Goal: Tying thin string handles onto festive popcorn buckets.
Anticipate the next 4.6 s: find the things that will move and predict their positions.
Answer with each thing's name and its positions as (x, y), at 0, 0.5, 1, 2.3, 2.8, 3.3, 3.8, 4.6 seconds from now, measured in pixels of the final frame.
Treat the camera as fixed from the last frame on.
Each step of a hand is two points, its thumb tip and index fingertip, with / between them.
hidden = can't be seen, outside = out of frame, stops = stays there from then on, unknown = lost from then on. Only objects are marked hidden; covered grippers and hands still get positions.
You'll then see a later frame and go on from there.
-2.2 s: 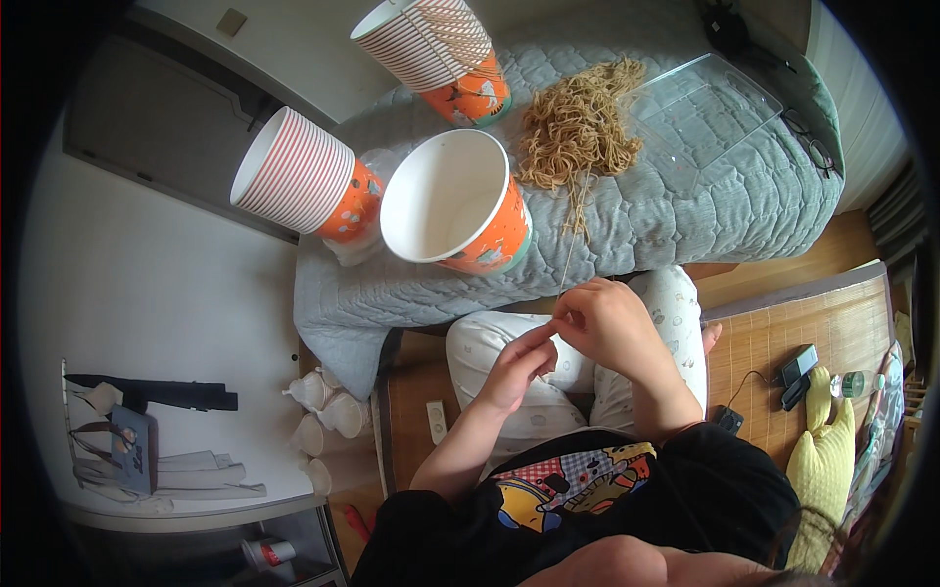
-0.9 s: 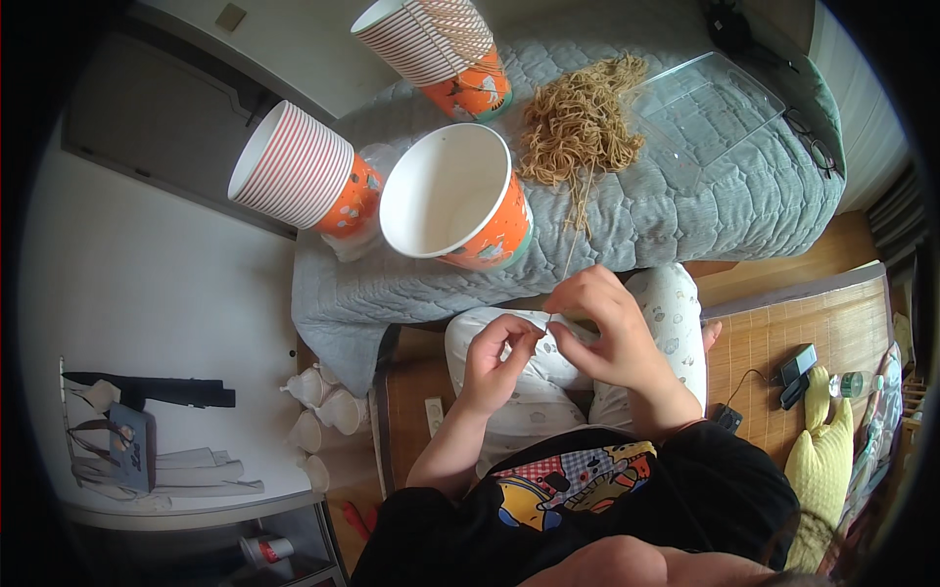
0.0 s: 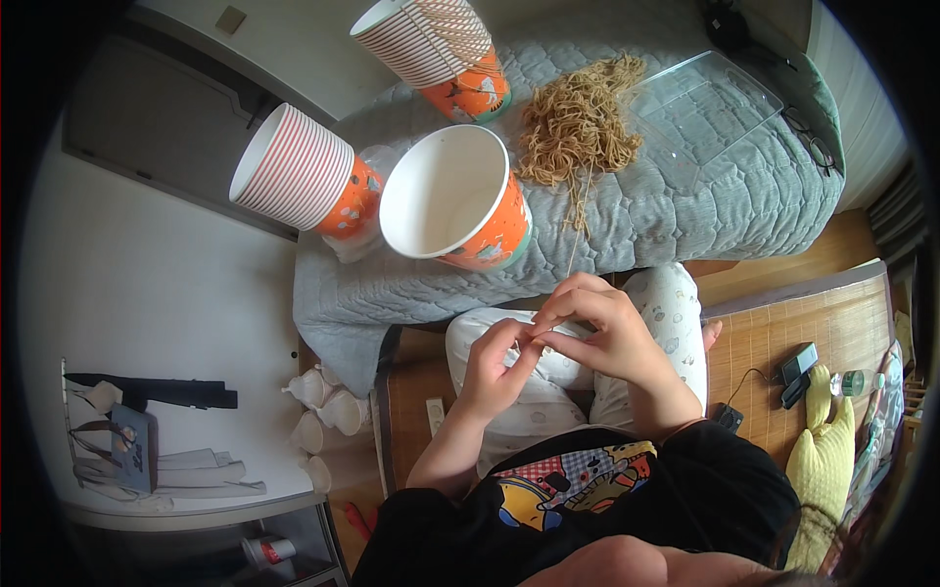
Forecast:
thin tan string: (535, 336) (536, 350) (537, 361) (538, 378) (528, 381) (528, 375) stops
left hand: (540, 345)/(536, 337) (549, 366)/(543, 347) (529, 372)/(542, 358) (536, 438)/(543, 434) (539, 390)/(535, 381) (541, 382)/(534, 376) stops
right hand: (544, 339)/(542, 328) (548, 347)/(551, 337) (545, 359)/(557, 347) (550, 368)/(581, 344) (543, 380)/(565, 352) (542, 378)/(566, 348) (540, 373)/(575, 342) (540, 375)/(566, 342)

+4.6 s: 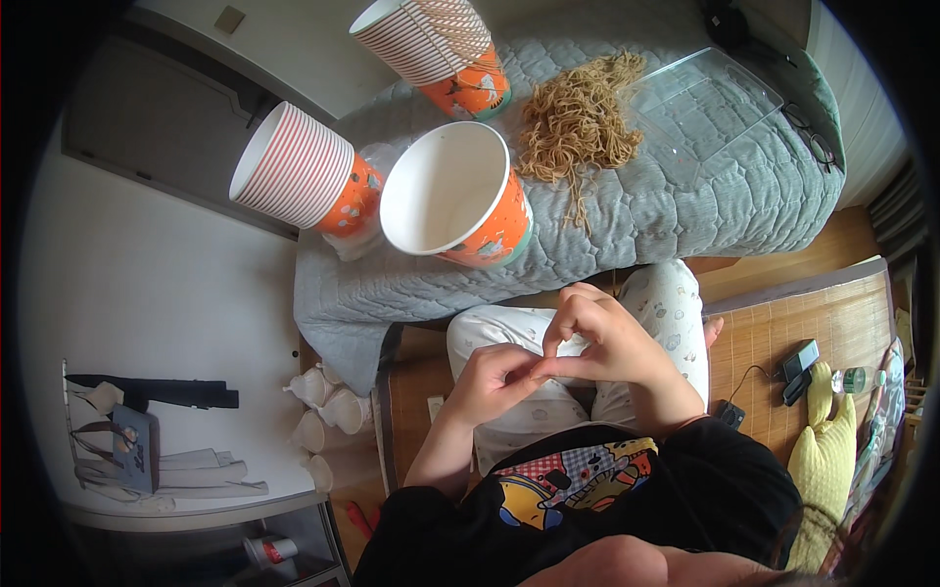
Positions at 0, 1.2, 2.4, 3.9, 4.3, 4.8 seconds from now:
thin tan string: (532, 370) (532, 366) (526, 357) (512, 339) (515, 332) (519, 330)
left hand: (545, 377)/(539, 370) (541, 372)/(539, 363) (540, 361)/(523, 358) (521, 336)/(501, 344) (508, 330)/(500, 343) (509, 328)/(506, 339)

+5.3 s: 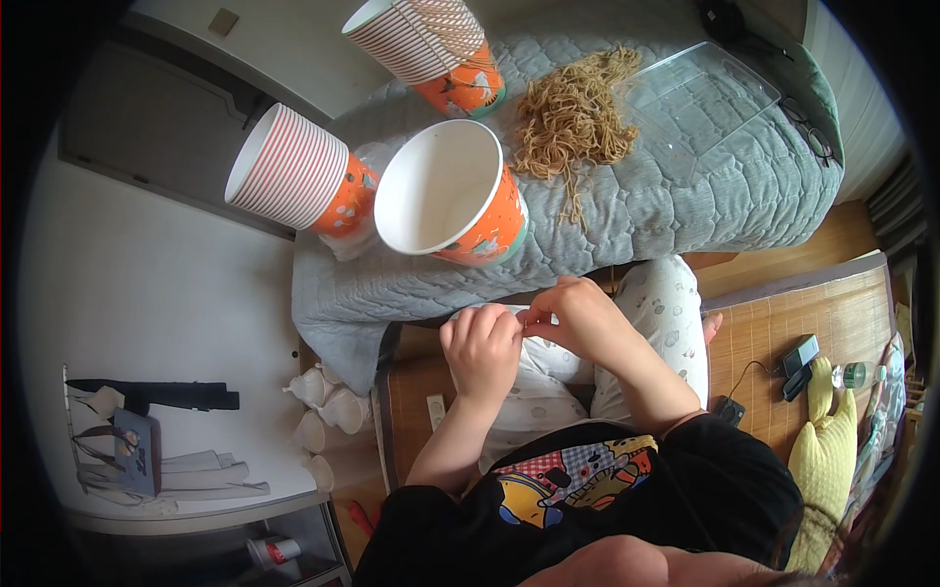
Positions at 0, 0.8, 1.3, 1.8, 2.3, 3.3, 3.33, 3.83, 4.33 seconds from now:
thin tan string: (521, 326) (526, 330) (527, 335) (525, 339) (525, 340) (519, 330) (519, 330) (514, 331) (554, 296)
left hand: (512, 323)/(512, 328) (519, 337)/(521, 316) (523, 342)/(525, 338) (518, 347)/(514, 345) (521, 351)/(513, 342) (519, 335)/(501, 338) (519, 335)/(501, 338) (517, 331)/(500, 338) (560, 297)/(540, 296)
right hand: (535, 334)/(535, 320) (542, 333)/(541, 327) (537, 340)/(537, 333) (534, 347)/(531, 335) (532, 349)/(533, 333) (528, 340)/(534, 322) (528, 339)/(535, 321) (525, 334)/(533, 321) (562, 296)/(575, 283)

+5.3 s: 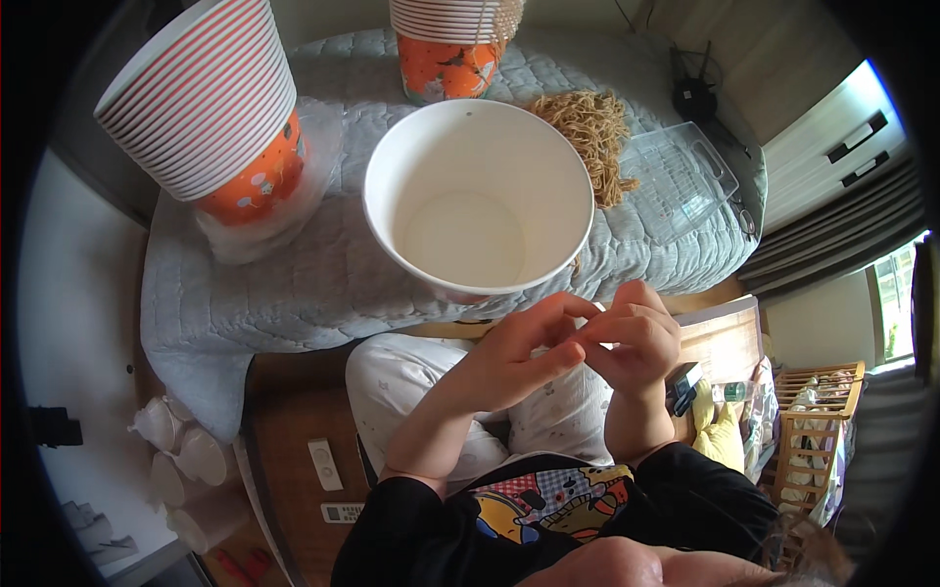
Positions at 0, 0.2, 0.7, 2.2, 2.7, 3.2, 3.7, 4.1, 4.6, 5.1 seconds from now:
thin tan string: (577, 333) (561, 335) (544, 326) (486, 294) (520, 295) (509, 287) (512, 301) (516, 295) (495, 281) (502, 293)
left hand: (588, 351)/(599, 316) (564, 343)/(578, 330) (534, 328)/(541, 339) (485, 297)/(479, 299) (514, 300)/(501, 295) (500, 324)/(487, 302) (475, 302)/(466, 290) (511, 318)/(490, 301) (466, 303)/(456, 299) (497, 320)/(506, 308)
right hand: (564, 336)/(590, 329) (550, 340)/(582, 326) (572, 301)/(589, 274) (500, 295)/(474, 267) (527, 296)/(507, 274) (515, 372)/(536, 340) (523, 353)/(528, 319) (510, 333)/(528, 315) (500, 389)/(499, 361) (506, 380)/(515, 366)

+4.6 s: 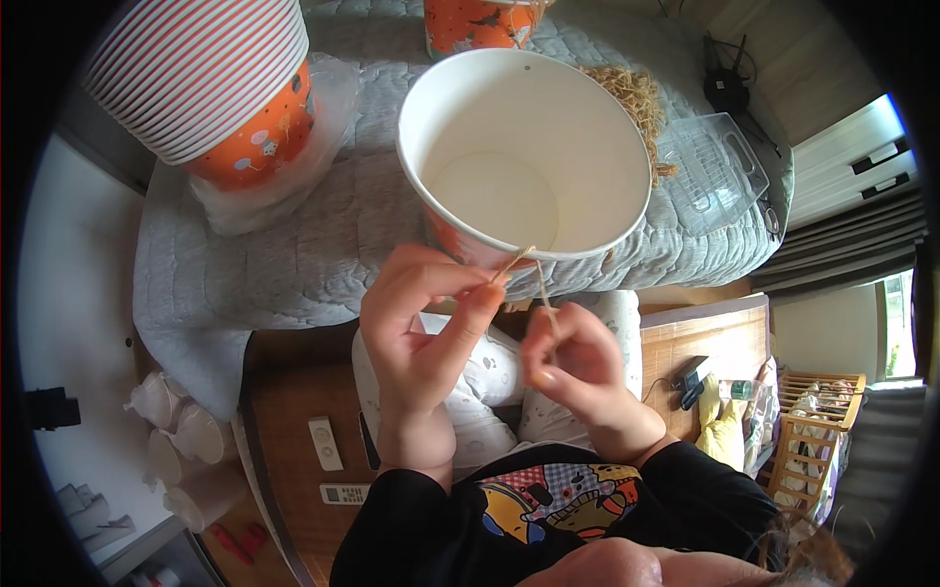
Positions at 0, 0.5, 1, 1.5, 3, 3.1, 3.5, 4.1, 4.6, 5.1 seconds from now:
thin tan string: (529, 264) (538, 279) (540, 279) (543, 280) (531, 271) (537, 263) (530, 267) (533, 266) stops
left hand: (497, 289)/(485, 284) (531, 310)/(541, 297) (528, 312)/(535, 303) (541, 314)/(537, 276) (504, 296)/(498, 287) (501, 293)/(491, 284) (504, 296)/(494, 283) (502, 310)/(502, 283) (504, 305)/(506, 274) (502, 308)/(504, 291)
right hand: (526, 385)/(526, 354) (532, 374)/(547, 362) (540, 323)/(551, 317) (533, 331)/(549, 315) (515, 309)/(531, 282) (525, 305)/(561, 275) (510, 307)/(531, 281) (523, 288)/(543, 275) (532, 290)/(585, 286) (528, 294)/(580, 315)

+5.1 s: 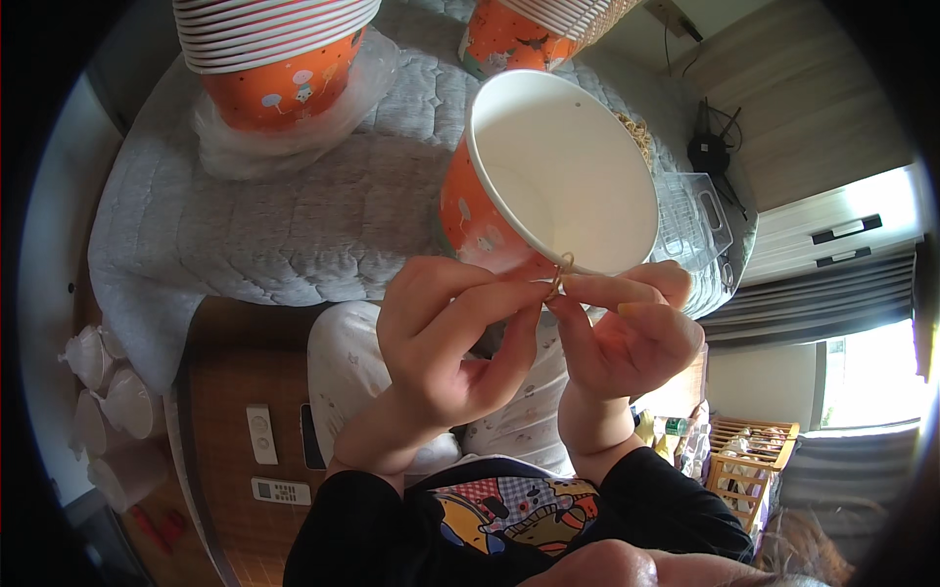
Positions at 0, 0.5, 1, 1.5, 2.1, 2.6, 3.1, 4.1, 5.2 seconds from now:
left hand: (514, 307)/(529, 289) (517, 305)/(527, 287) (522, 304)/(530, 289) (520, 306)/(529, 292) (532, 295)/(532, 281) (545, 297)/(550, 284) (540, 289)/(544, 274) (537, 320)/(549, 315) (554, 317)/(556, 304)
right hand: (542, 298)/(592, 323) (541, 292)/(600, 315) (550, 292)/(581, 332) (545, 304)/(555, 303) (581, 299)/(621, 286) (566, 294)/(596, 277) (550, 295)/(587, 279) (579, 306)/(588, 290) (555, 320)/(596, 348)

